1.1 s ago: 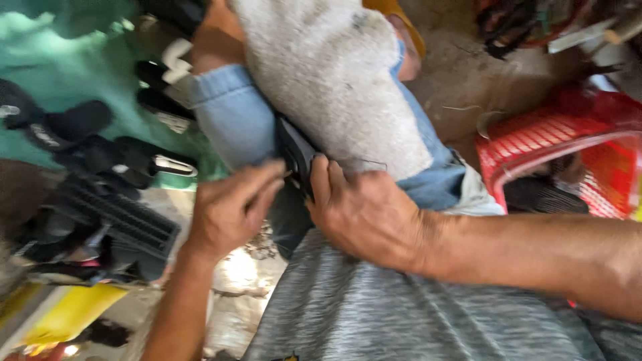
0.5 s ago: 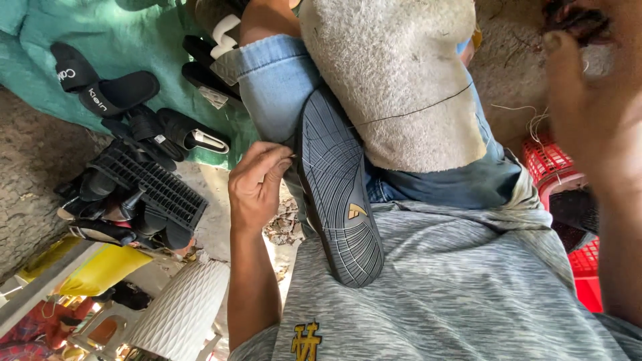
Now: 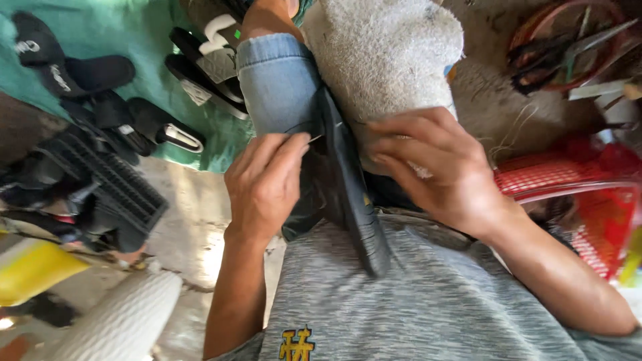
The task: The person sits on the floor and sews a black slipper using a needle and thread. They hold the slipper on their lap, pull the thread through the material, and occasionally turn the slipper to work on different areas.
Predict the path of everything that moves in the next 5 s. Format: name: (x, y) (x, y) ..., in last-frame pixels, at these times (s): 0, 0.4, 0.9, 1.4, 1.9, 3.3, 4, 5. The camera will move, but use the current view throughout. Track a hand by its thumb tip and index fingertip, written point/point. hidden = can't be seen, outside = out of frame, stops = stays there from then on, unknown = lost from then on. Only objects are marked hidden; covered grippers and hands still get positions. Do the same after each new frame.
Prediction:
black slipper: (346, 183) (349, 181) (345, 180) (345, 178) (352, 173) (357, 178) (363, 176) (373, 168)
sewing awl needle: (309, 141) (296, 152) (290, 153) (303, 147) (316, 136) (276, 169) (302, 219) (326, 153)
black sewing thread: (366, 123) (301, 125) (296, 126) (342, 130) (349, 123) (363, 156) (272, 143) (272, 143)
left hand: (300, 141)/(305, 137) (301, 161)/(295, 138) (297, 165)/(289, 148) (287, 156)/(301, 146) (323, 139)/(306, 145) (280, 177)/(276, 201) (330, 210)/(326, 207) (320, 139)/(324, 130)
right hand: (378, 158)/(374, 152) (358, 142)/(363, 141) (361, 143)/(360, 144) (376, 143)/(362, 126) (370, 145)/(361, 128) (443, 194)/(428, 205) (364, 219)/(374, 150) (390, 211)/(429, 215)

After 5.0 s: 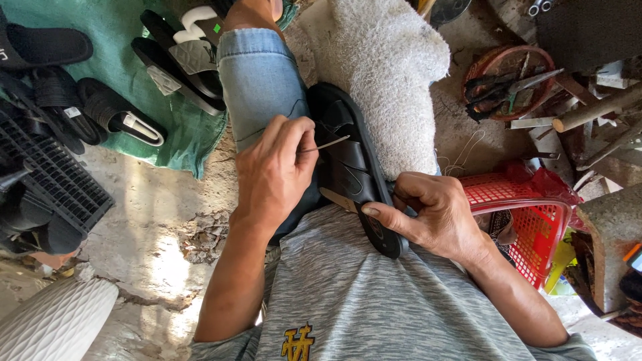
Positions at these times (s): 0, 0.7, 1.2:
sewing awl needle: (313, 148) (330, 153) (216, 243)
black sewing thread: (263, 128) (263, 128) (403, 146)
left hand: (308, 134)/(314, 126) (329, 140)/(331, 138) (239, 245)/(242, 252)
right hand: (371, 207)/(405, 213) (376, 208)/(410, 213) (457, 166)/(477, 191)

